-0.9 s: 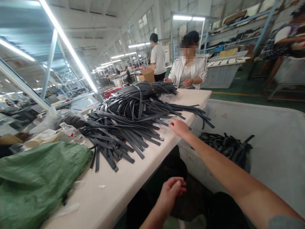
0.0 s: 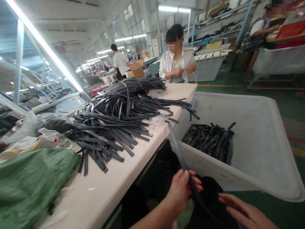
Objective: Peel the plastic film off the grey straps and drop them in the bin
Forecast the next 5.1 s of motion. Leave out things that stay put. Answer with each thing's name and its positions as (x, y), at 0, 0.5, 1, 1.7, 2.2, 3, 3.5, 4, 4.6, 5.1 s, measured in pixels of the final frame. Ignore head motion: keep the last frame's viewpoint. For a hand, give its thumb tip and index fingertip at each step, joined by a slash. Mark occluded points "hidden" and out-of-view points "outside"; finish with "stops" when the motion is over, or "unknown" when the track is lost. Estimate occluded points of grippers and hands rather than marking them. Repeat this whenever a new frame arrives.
long grey strap: (189, 178) (200, 154) (176, 129) (179, 156) (187, 157) (179, 182) (184, 192) (195, 200) (168, 181) (125, 184)
clear plastic sleeve: hidden hidden hidden (161, 146) (157, 153) (158, 148) (170, 147) (172, 152) (139, 139) (99, 142)
left hand: (187, 170)/(193, 174) (184, 172)/(186, 173) (173, 196)/(174, 193) (169, 156)/(169, 154) (163, 157)/(163, 160) (160, 148)/(163, 151) (177, 167)/(179, 169) (188, 185)/(193, 186) (147, 157)/(152, 155) (68, 165)/(75, 161)

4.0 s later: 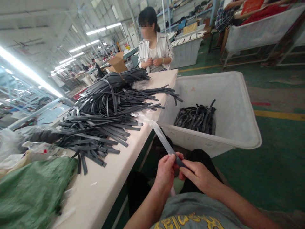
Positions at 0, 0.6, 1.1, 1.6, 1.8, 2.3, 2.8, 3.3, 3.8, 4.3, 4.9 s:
long grey strap: (181, 164) (157, 155) (121, 167) (148, 188) (210, 207) (209, 184) (185, 172) (191, 181) (182, 174) (181, 172) (182, 177)
clear plastic sleeve: (159, 132) (126, 127) (89, 139) (77, 177) (155, 165) (168, 164) (166, 167) (165, 169) (167, 167) (161, 164) (164, 166)
left hand: (174, 154)/(179, 155) (136, 140)/(141, 138) (62, 164)/(68, 160) (119, 189)/(126, 180) (181, 195)/(193, 187) (197, 172)/(202, 172) (177, 165)/(181, 165) (174, 168)/(177, 168) (175, 167)/(177, 168) (164, 162)/(166, 162) (165, 164)/(167, 164)
right hand: (180, 169)/(184, 179) (161, 161)/(161, 167) (136, 173)/(143, 178) (170, 185)/(178, 194) unknown

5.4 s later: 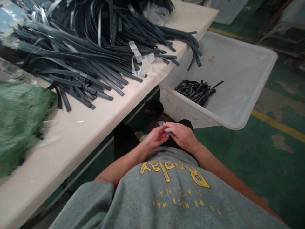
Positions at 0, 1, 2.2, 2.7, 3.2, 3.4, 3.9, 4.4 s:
long grey strap: (168, 132) (179, 148) (240, 74) hidden hidden hidden hidden hidden
clear plastic sleeve: (161, 124) (179, 148) (240, 74) hidden hidden hidden hidden hidden
clear plastic sleeve: hidden hidden hidden (160, 72) (158, 75) (156, 78) (152, 84) (150, 85)
left hand: (165, 126)/(167, 126) (182, 134)/(183, 134) (170, 127)/(169, 124) (164, 119)/(164, 120) (159, 104)/(161, 104) (162, 91)/(166, 93) (156, 88)/(155, 93) (158, 94)/(157, 99)
right hand: (171, 133)/(166, 132) (208, 106)/(199, 106) (265, 53)/(259, 53) (166, 82)/(169, 74) (163, 84)/(162, 90) (163, 91)/(160, 102) (160, 106)/(160, 109) (158, 107)/(158, 108)

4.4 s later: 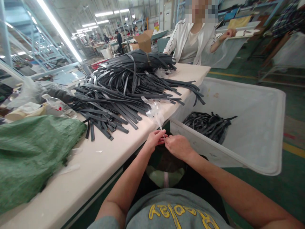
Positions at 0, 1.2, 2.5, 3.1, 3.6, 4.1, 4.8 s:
clear plastic sleeve: (159, 122) (51, 122) (79, 159) (62, 157) (92, 132) (165, 151) (167, 156)
long grey strap: hidden hidden hidden (108, 113) (135, 146) (203, 187) (207, 188)
left hand: (166, 130)/(166, 133) outside (85, 165)/(90, 166) (81, 157)/(81, 154) (106, 131)/(107, 129) (179, 161)/(182, 162) (168, 153)/(170, 155)
right hand: (167, 142)/(167, 142) (153, 115)/(148, 112) (120, 132)/(120, 128) (119, 119)/(121, 122) unknown

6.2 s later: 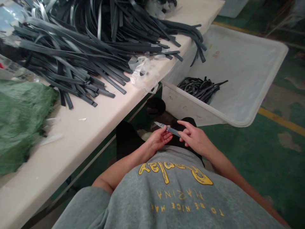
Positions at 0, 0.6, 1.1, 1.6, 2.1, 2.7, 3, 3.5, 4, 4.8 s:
clear plastic sleeve: (161, 126) (157, 124) (154, 123) (159, 124) (158, 123) (156, 120) (156, 121) (160, 123) (164, 121) (177, 151)
long grey strap: (177, 133) (172, 130) (178, 132) (172, 128) (168, 127) (172, 127) (174, 128) (175, 135) (171, 129) (177, 151)
left hand: (167, 127)/(170, 127) (168, 127)/(171, 127) (166, 126)/(169, 125) (168, 127)/(171, 126) (166, 125)/(168, 124) (163, 123)/(166, 120) (162, 122)/(164, 121) (163, 123)/(166, 121) (165, 124)/(169, 124) (182, 129)/(184, 129)
right hand: (177, 132)/(175, 123) (175, 129)/(172, 121) (181, 133)/(178, 126) (175, 129)/(172, 122) (172, 127)/(170, 120) (177, 127)/(172, 119) (173, 131)/(168, 123) (181, 141)/(174, 140) (172, 128)/(168, 129) (209, 107)/(201, 108)

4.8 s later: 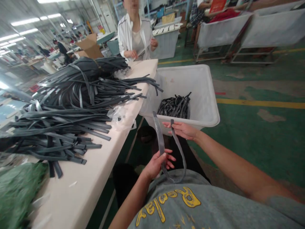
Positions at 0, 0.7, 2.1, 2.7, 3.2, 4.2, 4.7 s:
clear plastic sleeve: (169, 176) (167, 145) hidden hidden hidden hidden hidden
long grey strap: (169, 176) (167, 145) hidden hidden hidden hidden hidden
long grey strap: hidden hidden hidden (101, 102) (130, 136) (150, 145) (141, 128)
clear plastic sleeve: hidden hidden hidden hidden hidden (130, 122) (133, 132)
left hand: (165, 151)/(170, 150) (168, 146)/(169, 144) (150, 149)/(153, 149) (142, 148)/(147, 147) (75, 130)/(79, 123) (143, 146)/(145, 145) (135, 137)/(136, 134)
right hand: (174, 126)/(171, 128) (166, 136)/(161, 140) (137, 94)/(135, 91) (113, 99)/(114, 100) unknown

